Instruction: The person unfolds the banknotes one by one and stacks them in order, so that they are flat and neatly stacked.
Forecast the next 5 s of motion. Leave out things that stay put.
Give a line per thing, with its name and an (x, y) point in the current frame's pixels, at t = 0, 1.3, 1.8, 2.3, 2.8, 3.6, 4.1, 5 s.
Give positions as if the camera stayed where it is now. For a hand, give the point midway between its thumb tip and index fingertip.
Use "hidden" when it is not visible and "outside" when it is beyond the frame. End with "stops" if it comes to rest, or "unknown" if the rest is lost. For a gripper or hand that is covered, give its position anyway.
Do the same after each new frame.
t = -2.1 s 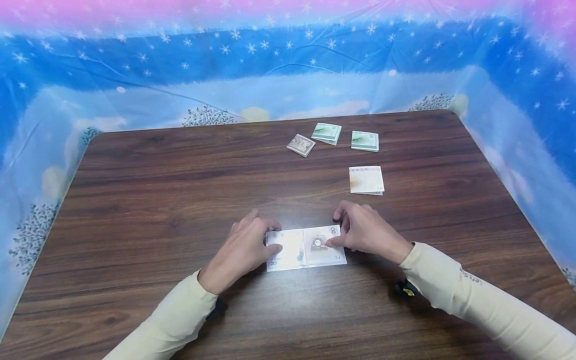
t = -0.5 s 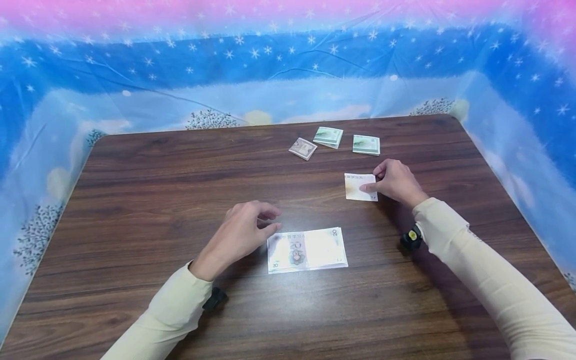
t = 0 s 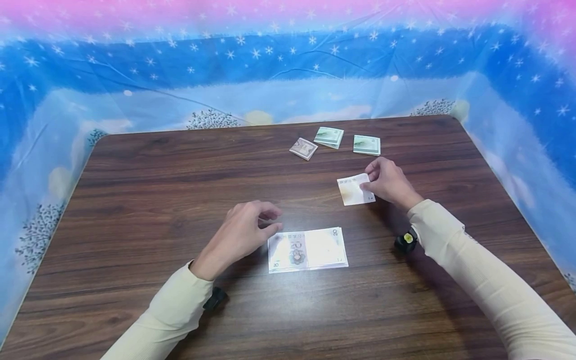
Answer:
pale pink 20 banknote: (356, 190) (317, 210) (310, 213) (307, 214) (305, 216) (307, 232) (306, 243) (308, 249)
left hand: (277, 219) (303, 215) (306, 211) (304, 213) (291, 208) (276, 225) (275, 234) (277, 239)
right hand: (355, 180) (316, 199) (301, 206) (301, 206) (306, 205) (326, 219) (327, 230) (328, 233)

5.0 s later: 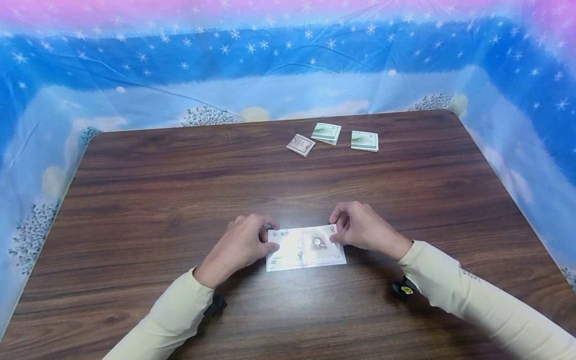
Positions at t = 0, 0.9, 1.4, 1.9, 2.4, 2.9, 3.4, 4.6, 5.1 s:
green 2 banknote: (364, 141) (364, 141) (364, 141) (364, 141) (361, 145) (355, 154) (352, 156) (341, 168) (332, 179)
left hand: (274, 236) (268, 219) (266, 217) (266, 218) (268, 218) (268, 218) (269, 219) (270, 218) (278, 215)
right hand: (326, 230) (347, 188) (366, 152) (365, 141) (361, 148) (358, 152) (352, 154) (342, 162) (332, 174)

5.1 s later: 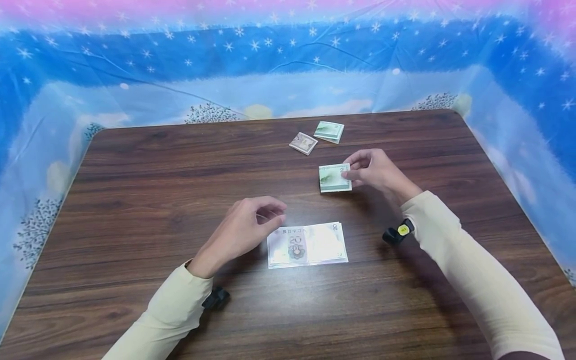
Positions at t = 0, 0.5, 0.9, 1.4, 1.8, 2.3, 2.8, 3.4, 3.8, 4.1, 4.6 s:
green 2 banknote: (335, 178) (314, 201) (304, 209) (301, 208) (300, 208) (300, 214) (304, 218) (305, 229) (306, 242) stops
left hand: (281, 213) (294, 215) (297, 211) (300, 211) (297, 210) (287, 207) (277, 212) (276, 223) (278, 234) (276, 236) (278, 229)
right hand: (335, 172) (315, 193) (303, 203) (295, 206) (295, 205) (301, 205) (320, 207) (324, 219) (325, 231) (325, 232) (325, 222)

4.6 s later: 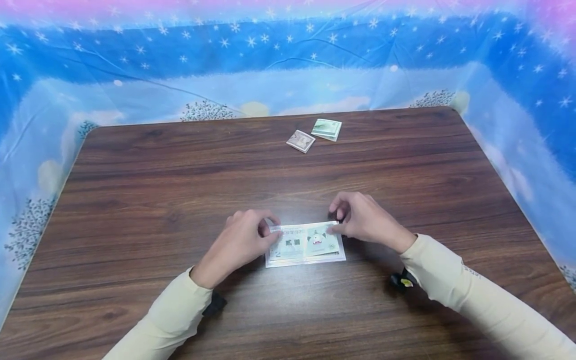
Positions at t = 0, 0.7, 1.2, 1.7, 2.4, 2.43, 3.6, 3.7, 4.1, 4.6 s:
green 2 banknote: (327, 129) (327, 129) (326, 129) (326, 133) (335, 131) (336, 131) (307, 202) (305, 204) (303, 207) (302, 208)
left hand: (275, 228) (269, 214) (270, 213) (269, 214) (270, 215) (270, 215) (298, 209) stops
right hand: (323, 221) (332, 145) (332, 128) (327, 134) (338, 132) (338, 133) (308, 196) (303, 200) (295, 207) (297, 209)

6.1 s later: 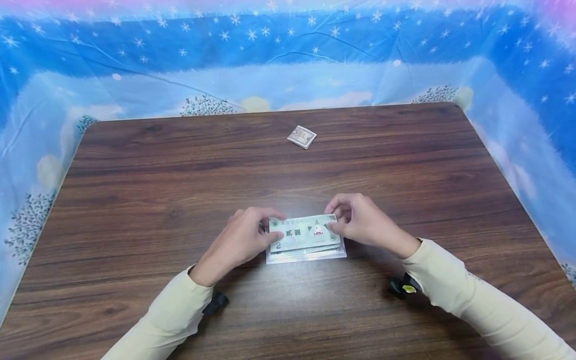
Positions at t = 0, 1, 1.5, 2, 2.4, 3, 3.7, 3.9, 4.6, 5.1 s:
small brown banknote: (301, 137) (301, 137) (301, 137) (301, 137) (301, 137) (301, 137) (306, 135) (312, 137) (305, 173) (301, 198)
left hand: (280, 225) (279, 232) (277, 218) (273, 213) (272, 211) (272, 212) (272, 213) (273, 211) (285, 199) (297, 201)
right hand: (322, 221) (322, 226) (322, 213) (318, 174) (311, 150) (300, 143) (311, 136) (313, 137) (307, 171) (296, 197)

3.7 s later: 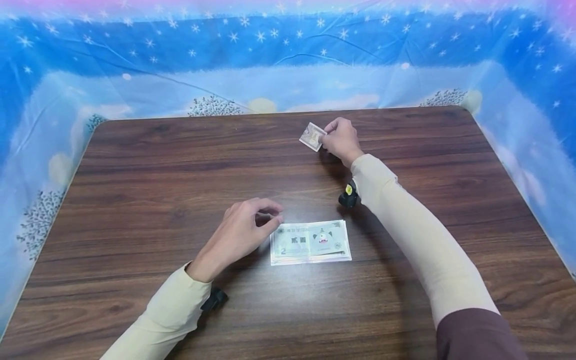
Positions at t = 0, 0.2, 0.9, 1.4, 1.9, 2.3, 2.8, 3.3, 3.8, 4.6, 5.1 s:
small brown banknote: (313, 137) (319, 138) (312, 175) (308, 199) (307, 204) (308, 206) (310, 214) (311, 224) (312, 236) stops
left hand: (278, 214) (278, 213) (292, 200) (303, 203) (304, 206) (303, 208) (296, 207) (287, 216) (288, 229) (286, 237) (285, 238)
right hand: (317, 138) (320, 139) (313, 173) (302, 198) (299, 203) (301, 205) (309, 207) (324, 215) (322, 227) stops

